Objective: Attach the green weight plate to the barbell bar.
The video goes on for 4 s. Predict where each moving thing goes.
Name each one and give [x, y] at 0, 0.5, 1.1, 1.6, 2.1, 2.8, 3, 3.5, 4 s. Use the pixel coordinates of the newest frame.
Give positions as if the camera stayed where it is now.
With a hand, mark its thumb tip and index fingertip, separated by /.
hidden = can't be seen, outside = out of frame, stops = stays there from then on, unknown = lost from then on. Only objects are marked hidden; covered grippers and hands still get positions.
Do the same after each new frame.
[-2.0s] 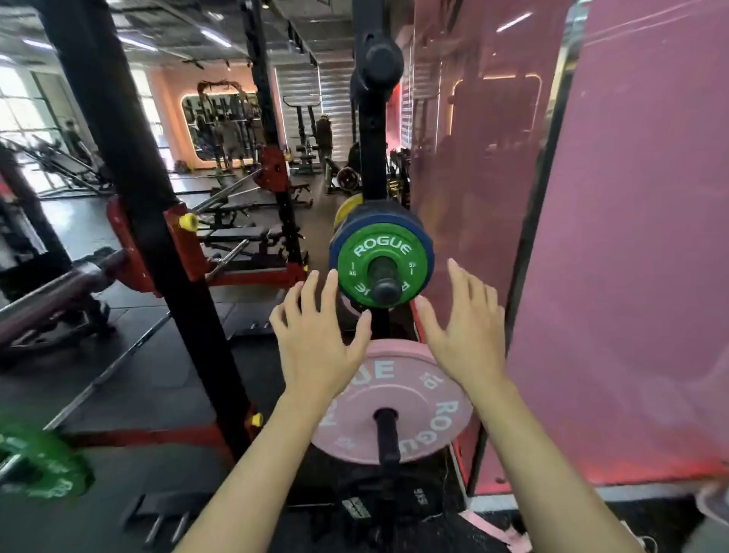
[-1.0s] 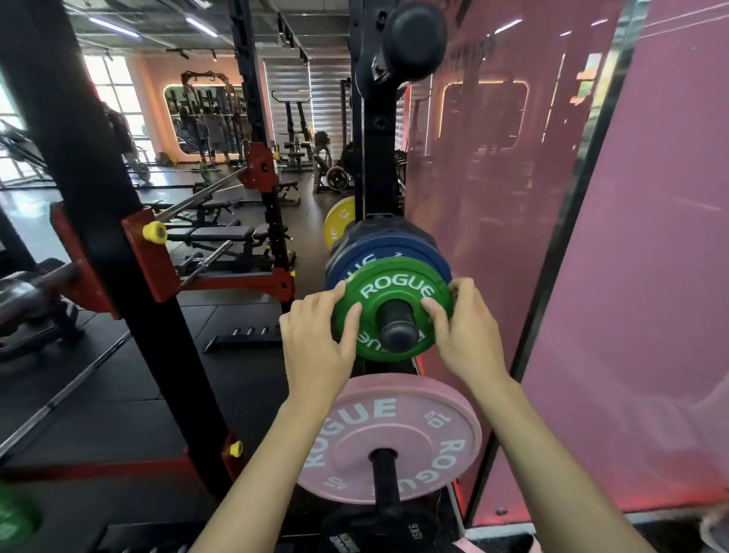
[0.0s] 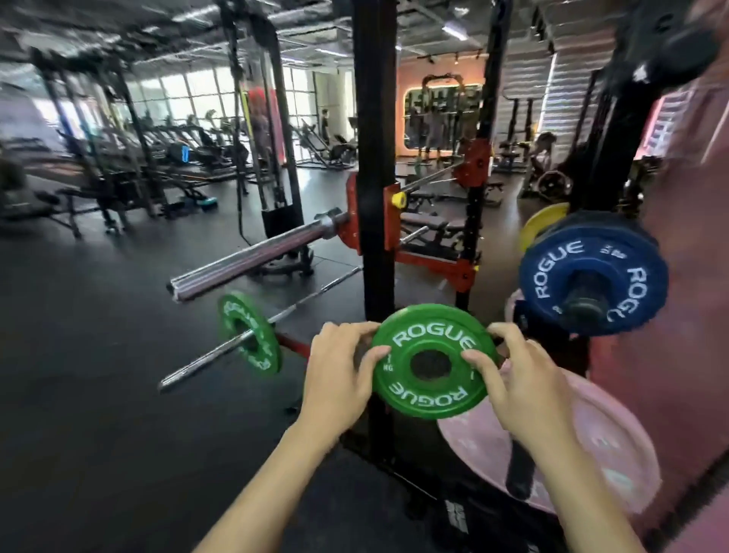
small green Rogue weight plate: [432, 361] [203, 325] [166, 292] [173, 290] [182, 292] [186, 291] [199, 285] [253, 262] [304, 241]
left hand: [384, 345]/[379, 329] [155, 316]/[156, 302] [139, 278]/[140, 269] [157, 274]/[160, 264] [155, 270]/[165, 261] [157, 283]/[162, 249] [169, 274]/[179, 247] [227, 253]/[226, 234] [281, 234]/[278, 222]
right hand: [470, 350]/[487, 337] [226, 310]/[253, 293] [170, 281]/[196, 275] [168, 281]/[190, 276] [181, 290]/[204, 284] [178, 286]/[208, 270] [186, 281]/[220, 263] [242, 255]/[278, 241] [296, 232]/[327, 223]

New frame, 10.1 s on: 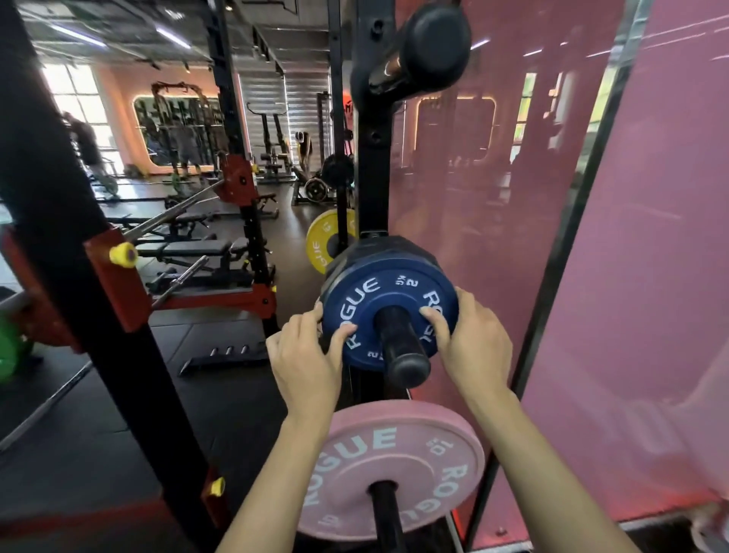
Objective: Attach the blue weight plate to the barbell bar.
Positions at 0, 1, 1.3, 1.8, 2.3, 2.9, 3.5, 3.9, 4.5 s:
blue Rogue weight plate: [390, 315] outside outside hidden hidden outside outside outside outside
left hand: [350, 324]/[323, 316] outside outside unknown
right hand: [427, 305]/[457, 295] [385, 542]/[419, 477] outside unknown

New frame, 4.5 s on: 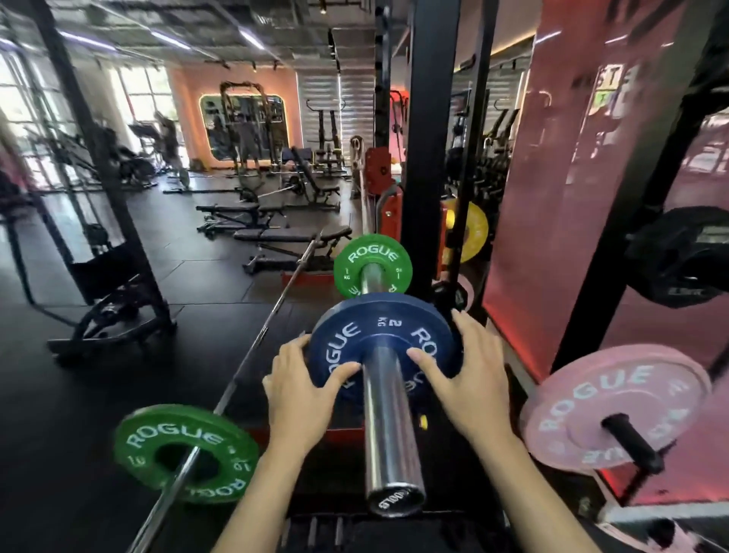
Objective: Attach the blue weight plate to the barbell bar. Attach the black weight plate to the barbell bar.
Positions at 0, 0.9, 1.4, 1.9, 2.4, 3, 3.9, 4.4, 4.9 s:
blue Rogue weight plate: [382, 350] [374, 276] stops
left hand: [354, 358]/[314, 338] [356, 273]/[319, 262] [356, 276]/[318, 262] [350, 331]/[313, 312] [303, 439]/[264, 400] outside outside outside/[716, 306] [679, 274]/[651, 260]
right hand: [415, 349]/[455, 310] [395, 269]/[430, 250] [398, 270]/[425, 251] [432, 323]/[449, 301] [441, 415]/[465, 372] outside/[607, 541] outside outside outside

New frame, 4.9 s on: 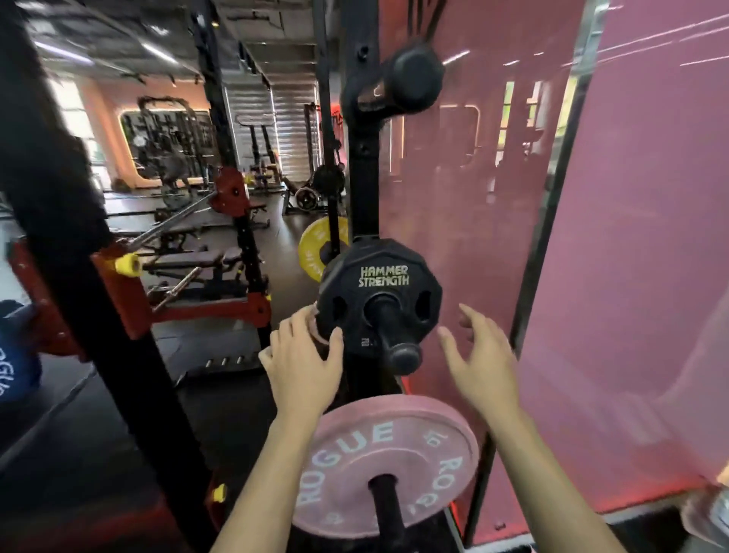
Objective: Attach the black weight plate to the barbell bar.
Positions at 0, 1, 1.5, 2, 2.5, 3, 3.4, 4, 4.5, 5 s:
black Hammer Strength weight plate: [379, 302] [412, 368] [354, 516] outside outside outside outside outside outside outside
left hand: [333, 329]/[312, 311] [344, 366]/[326, 358] outside/[221, 518] unknown
right hand: [445, 328]/[461, 307] [475, 370]/[487, 352] [446, 540]/[464, 499] outside outside outside outside outside outside outside/[31, 317]

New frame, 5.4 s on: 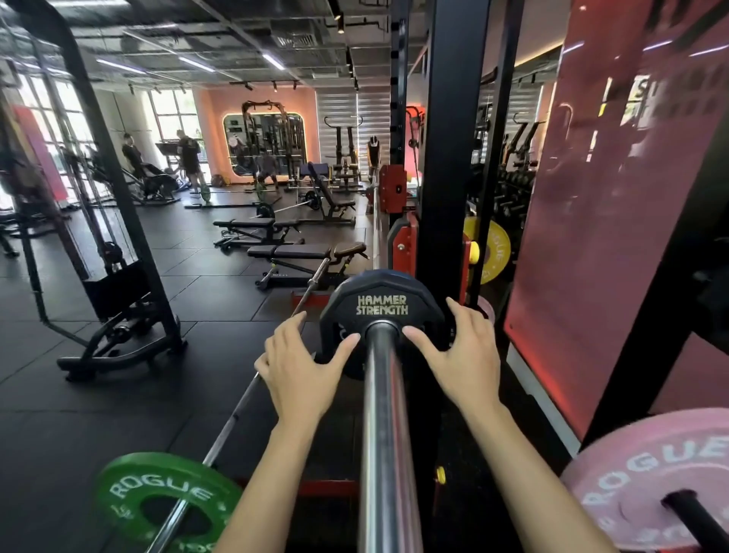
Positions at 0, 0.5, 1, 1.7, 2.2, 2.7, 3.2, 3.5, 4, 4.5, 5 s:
left hand: [354, 333]/[302, 314] [332, 522]/[273, 453] outside unknown
right hand: [410, 327]/[453, 299] [449, 510]/[499, 433] outside unknown

